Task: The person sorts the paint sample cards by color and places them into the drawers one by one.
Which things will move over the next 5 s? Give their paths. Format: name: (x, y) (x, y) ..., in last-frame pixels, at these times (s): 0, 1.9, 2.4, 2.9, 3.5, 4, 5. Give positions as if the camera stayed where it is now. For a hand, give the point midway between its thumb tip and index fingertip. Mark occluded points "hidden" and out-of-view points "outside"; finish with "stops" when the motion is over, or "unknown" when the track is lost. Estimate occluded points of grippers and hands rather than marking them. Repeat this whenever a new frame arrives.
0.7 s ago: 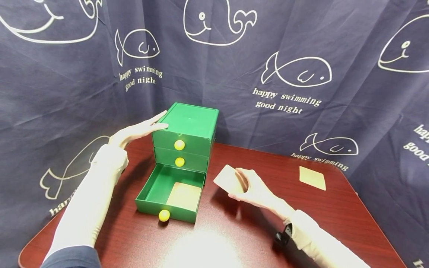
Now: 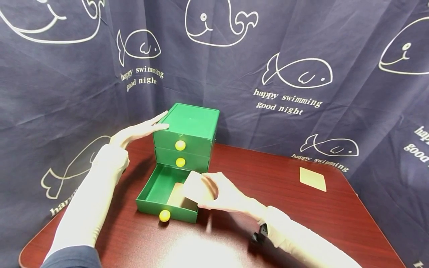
tan square card: (195, 188) (184, 197) stops
tan square card: (312, 179) hidden hidden hidden (289, 170) (269, 173) (239, 180)

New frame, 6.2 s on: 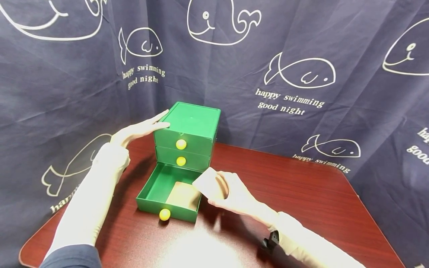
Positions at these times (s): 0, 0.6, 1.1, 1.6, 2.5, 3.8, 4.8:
tan square card: (208, 184) (198, 186) (186, 185) (183, 195) (183, 195) (183, 194) (185, 188)
right hand: (216, 190) (207, 190) (193, 190) (190, 189) (164, 235) (162, 216) (167, 208)

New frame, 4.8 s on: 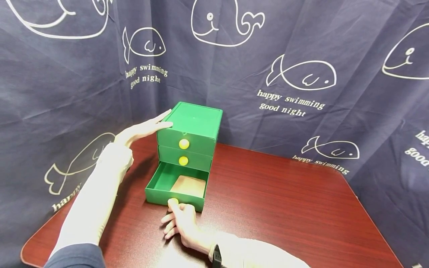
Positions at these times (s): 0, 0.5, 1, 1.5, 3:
tan square card: (188, 187) (189, 185) (191, 180) (192, 176) hidden
green drawer with yellow knob: (178, 187) (179, 186) (179, 183) (181, 181) (184, 173)
right hand: (170, 207) (171, 204) (173, 198) (175, 192) (180, 179)

